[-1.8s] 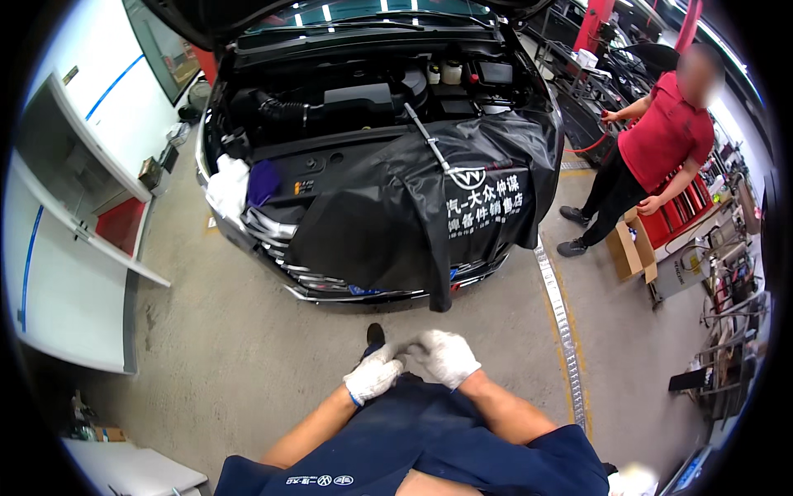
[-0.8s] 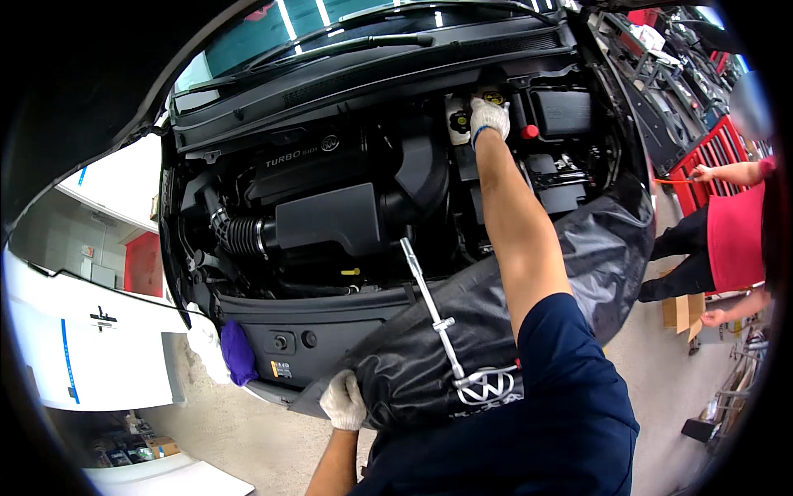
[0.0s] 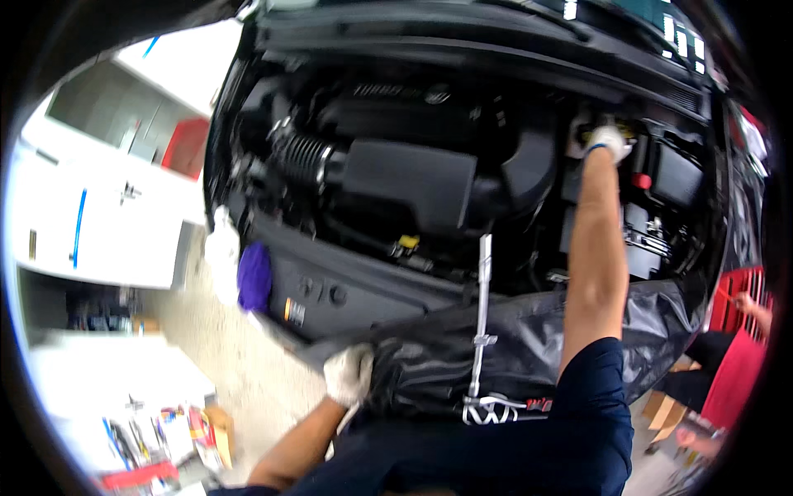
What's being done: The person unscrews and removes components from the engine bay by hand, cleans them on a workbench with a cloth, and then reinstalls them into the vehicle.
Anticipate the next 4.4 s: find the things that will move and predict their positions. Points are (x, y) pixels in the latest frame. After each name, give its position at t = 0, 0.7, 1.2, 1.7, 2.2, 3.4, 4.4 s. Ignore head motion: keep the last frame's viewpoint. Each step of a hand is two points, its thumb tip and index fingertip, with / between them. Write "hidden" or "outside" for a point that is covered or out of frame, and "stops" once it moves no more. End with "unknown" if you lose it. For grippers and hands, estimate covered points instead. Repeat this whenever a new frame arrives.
left hand: (369, 355)/(367, 349) (376, 350)/(373, 345) (368, 347)/(365, 341) (368, 344)/(366, 339) (369, 342)/(368, 337) outside/(482, 465) (585, 469)/(579, 462)
right hand: (601, 113)/(616, 122) (615, 105)/(619, 116) (590, 114)/(596, 115) (592, 113)/(600, 113) (589, 116)/(595, 117) (449, 487)/(459, 477) (585, 474)/(596, 468)

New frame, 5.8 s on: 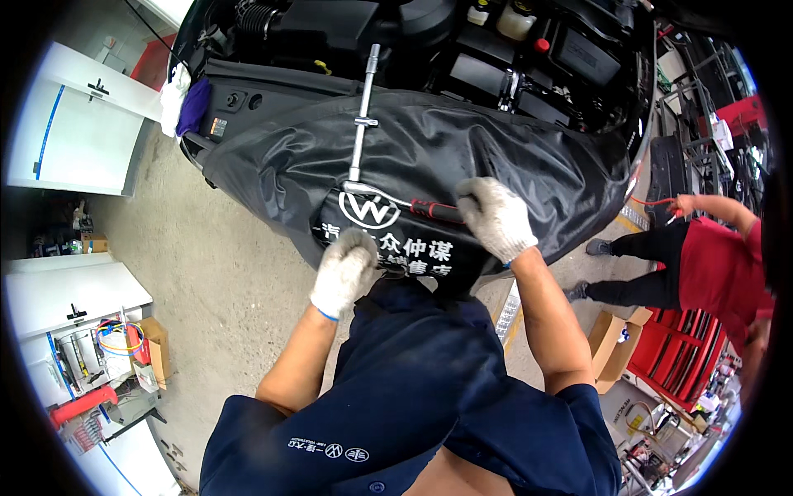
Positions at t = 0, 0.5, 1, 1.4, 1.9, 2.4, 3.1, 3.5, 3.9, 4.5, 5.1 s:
black fender cover with white logo: (415, 174) (419, 182) (411, 217) (420, 220) (426, 203) (439, 204) (417, 188) (433, 183) stops
large red-handled ratchet with long extension: (356, 167) (356, 166) (352, 173) (303, 192) (275, 238) (250, 239) (349, 195) (368, 171) (363, 166) (366, 173) (366, 173)
left hand: (364, 252)/(372, 251) (368, 169)/(346, 172) (350, 174)/(338, 171) (319, 189)/(319, 187) (291, 215)/(298, 227) (273, 216)/(287, 224) (358, 175)/(357, 183) (385, 145)/(375, 171) (377, 149)/(358, 161) (432, 182)/(438, 181) (473, 242)/(484, 231)
right hand: (469, 202)/(467, 192) (484, 124)/(485, 115) (432, 262)/(439, 243) (453, 299)/(443, 287) (462, 308)/(453, 297) (441, 282)/(409, 300) (518, 117)/(522, 104) (445, 253)/(460, 231) (442, 228)/(461, 214) (502, 258)/(509, 246) (474, 254)/(483, 237)

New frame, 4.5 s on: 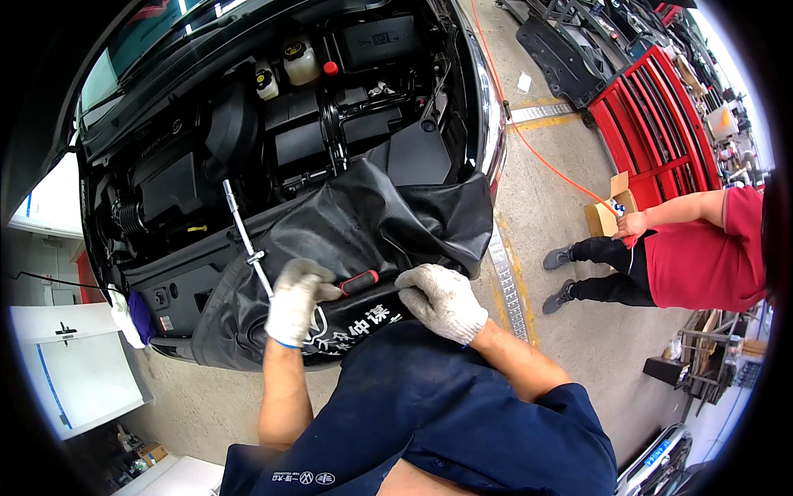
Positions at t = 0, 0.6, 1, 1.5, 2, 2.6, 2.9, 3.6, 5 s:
black fender cover with white logo: (347, 254) (347, 254) (347, 254) (347, 254) (342, 257) (358, 242) stops
left hand: (312, 277)/(319, 270) (372, 301)/(383, 277) (366, 300)/(381, 284) (364, 280)/(381, 274) (247, 120)/(250, 126) (245, 74)/(248, 81) (245, 76)/(249, 82) (238, 76)/(243, 82) (237, 79)/(242, 86)
right hand: (406, 294)/(403, 281) (379, 309)/(375, 293) (381, 304)/(372, 288) (386, 290)/(372, 270) (396, 148)/(398, 135) stops

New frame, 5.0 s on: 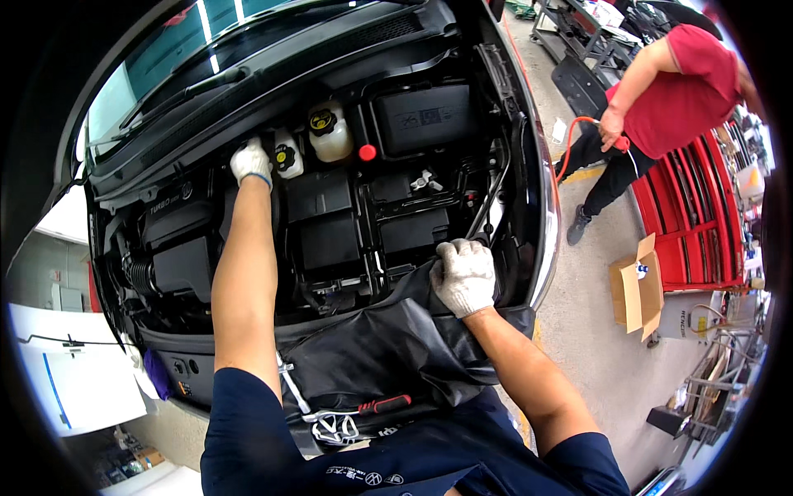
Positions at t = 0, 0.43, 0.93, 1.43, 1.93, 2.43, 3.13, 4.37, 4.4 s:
left hand: (255, 137)/(261, 145) (251, 142)/(256, 148) (243, 137)/(246, 146) (238, 135)/(239, 144) (240, 135)/(249, 133) (242, 134)/(250, 137) (246, 130)/(253, 138) (296, 121)/(308, 121) (291, 119)/(305, 117)
right hand: (443, 263)/(444, 251) (441, 264)/(444, 248) (423, 264)/(430, 247) (422, 262)/(428, 248) (420, 262)/(427, 248) (422, 263)/(429, 247) (421, 262)/(430, 247) (445, 263)/(444, 250) (445, 263)/(444, 250)

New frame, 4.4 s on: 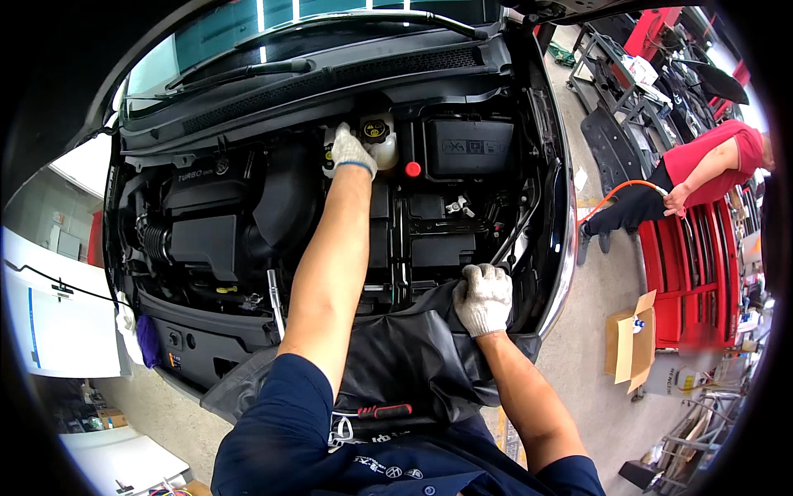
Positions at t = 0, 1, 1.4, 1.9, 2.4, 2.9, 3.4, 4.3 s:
left hand: (342, 121)/(356, 122) (358, 122)/(370, 126) (356, 122)/(371, 126) (353, 123)/(370, 119) (382, 120)/(366, 124) (351, 121)/(366, 119) (350, 121)/(365, 121) (423, 362)/(420, 340)

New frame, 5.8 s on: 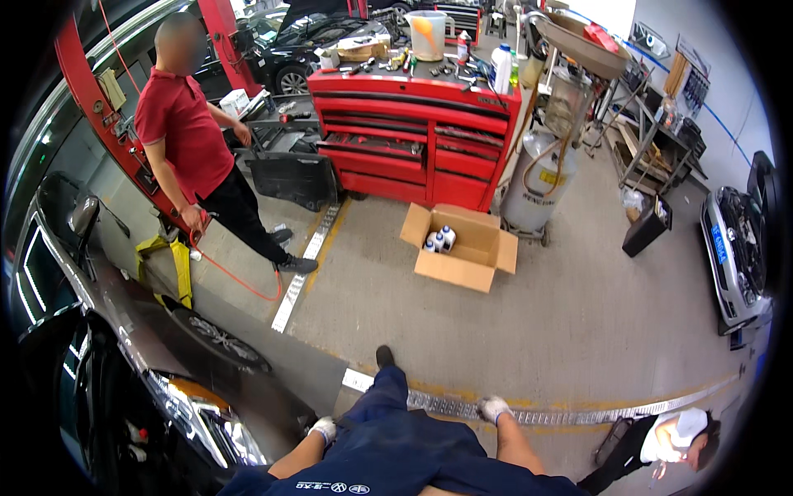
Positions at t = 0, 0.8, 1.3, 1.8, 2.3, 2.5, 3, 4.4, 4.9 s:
small ratchet with socket: hidden (391, 63) (391, 63) (391, 63) (391, 63) (391, 63) (390, 68) (358, 72) (360, 73)
left hand: (345, 427)/(342, 423) (342, 107)/(317, 83) (325, 164)/(320, 166) (333, 101)/(334, 100) (356, 80)/(357, 77) (355, 78)/(357, 75) (384, 75)/(383, 74) (351, 75)/(352, 79) (353, 76)/(355, 79)
right hand: (479, 405)/(482, 409) (441, 265)/(445, 272) (413, 138)/(412, 138) (405, 84)/(404, 82) (417, 82)/(417, 79) (422, 81)/(422, 78) (417, 83)/(417, 77) stops

